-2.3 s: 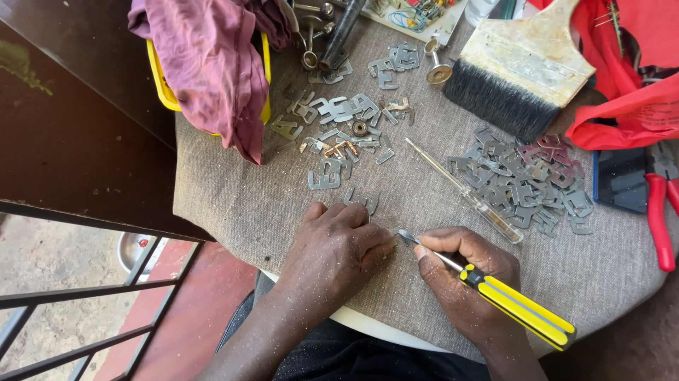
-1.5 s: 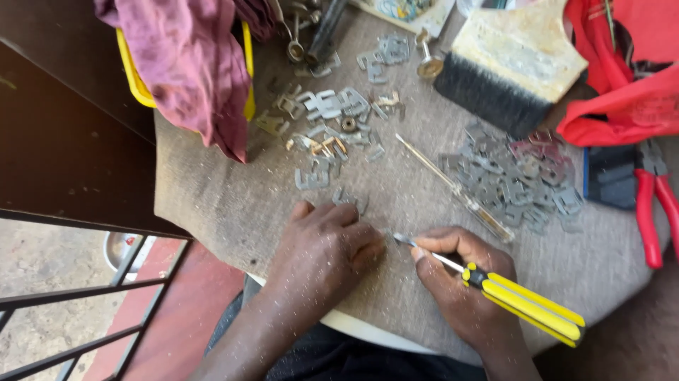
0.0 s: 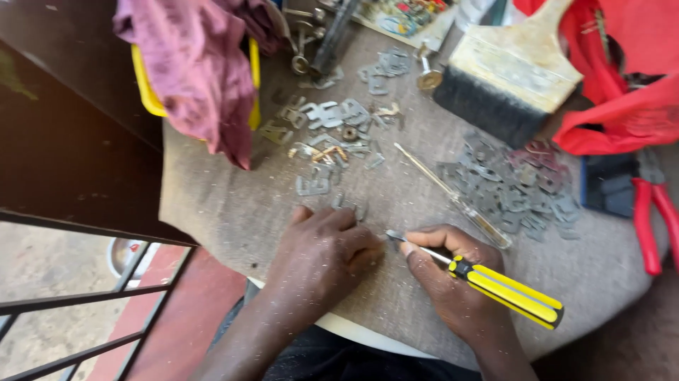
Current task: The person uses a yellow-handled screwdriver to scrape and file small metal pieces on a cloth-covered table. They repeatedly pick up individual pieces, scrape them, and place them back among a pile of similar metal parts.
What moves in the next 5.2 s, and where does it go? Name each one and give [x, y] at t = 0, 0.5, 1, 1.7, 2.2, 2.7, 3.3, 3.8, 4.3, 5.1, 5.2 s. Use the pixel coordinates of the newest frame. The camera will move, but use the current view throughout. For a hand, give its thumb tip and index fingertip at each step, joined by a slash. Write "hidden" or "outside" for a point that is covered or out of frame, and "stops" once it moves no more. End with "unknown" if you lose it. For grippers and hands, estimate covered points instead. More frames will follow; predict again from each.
yellow-handled screwdriver: [474, 276] [496, 285] [466, 298] [494, 309] [525, 311] [486, 317] [479, 313] [481, 311] [469, 296] [520, 308] [525, 317]
small gray E-shaped metal plate: [384, 238] [382, 238] [380, 242] [370, 247] [393, 249] [393, 244] [391, 240] [392, 239] [395, 242] [382, 241] [388, 244]
left hand: [375, 247]/[365, 255] [370, 246]/[362, 249] [372, 251]/[359, 256] [374, 260]/[368, 237] [380, 257]/[379, 263] [392, 247]/[372, 258] [390, 246]/[370, 258] [389, 245]/[370, 257] [390, 247]/[371, 257] [383, 243]/[378, 234] [359, 234]/[373, 224]
right hand: [408, 248]/[405, 242] [422, 249]/[424, 241] [402, 264]/[401, 255] [434, 252]/[440, 241] [460, 250]/[468, 241] [423, 268]/[431, 270] [415, 267]/[424, 271] [419, 268]/[423, 270] [412, 251]/[415, 250] [445, 257]/[450, 257] [452, 263]/[459, 263]

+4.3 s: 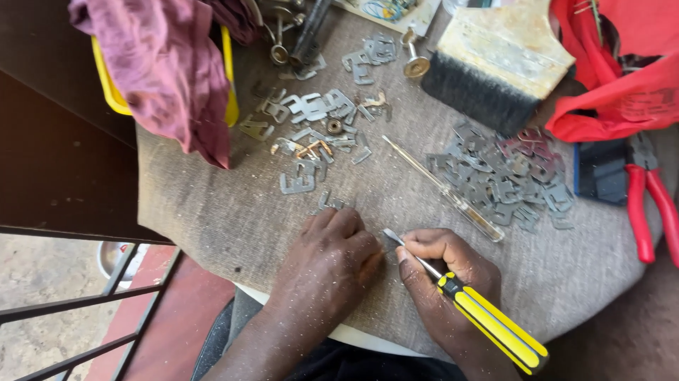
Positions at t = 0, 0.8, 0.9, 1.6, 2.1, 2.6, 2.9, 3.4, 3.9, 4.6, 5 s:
yellow-handled screwdriver: [463, 296] [514, 307] [520, 316] [511, 306] [501, 311] [447, 316] [446, 311] [530, 333] [547, 335] [482, 317] [487, 298]
small gray E-shaped metal plate: [385, 242] [372, 242] [378, 245] [378, 245] [378, 245] [387, 247] [387, 246] [383, 248] [379, 258] [393, 253] [391, 249]
left hand: [380, 248]/[361, 260] [372, 245]/[367, 236] [347, 238]/[361, 226] [255, 51]/outside [342, 230]/[352, 218] [363, 254]/[362, 245] [363, 263]/[357, 254] [363, 246]/[402, 228] [390, 253]/[388, 254] [378, 266]/[371, 268] [379, 263]/[368, 269]
right hand: [403, 252]/[405, 252] [437, 256]/[441, 256] [444, 263]/[451, 262] [439, 261]/[447, 256] [424, 271]/[426, 273] [385, 274]/[389, 275] [384, 271]/[389, 271] [458, 274]/[468, 271] [480, 270]/[489, 270] [419, 275]/[422, 272] [417, 261]/[419, 260]

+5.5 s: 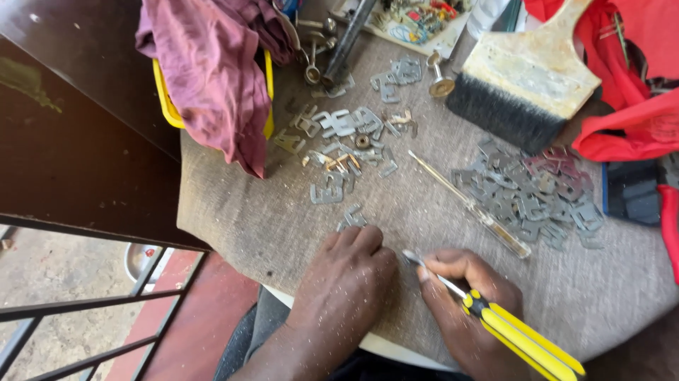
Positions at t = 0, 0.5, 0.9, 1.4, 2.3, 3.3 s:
yellow-handled screwdriver: [488, 312] [491, 326] [492, 332] [479, 318] [490, 328] [570, 343]
left hand: [391, 271]/[379, 279] [383, 270]/[376, 276] [382, 271]/[374, 277] [380, 270]/[371, 275] [383, 270]/[373, 272] [409, 290]/[415, 263]
right hand: [425, 273]/[426, 268] [424, 285]/[426, 280] [424, 287]/[427, 287] [414, 276]/[417, 273] [418, 285]/[423, 281] [493, 280]/[499, 276]

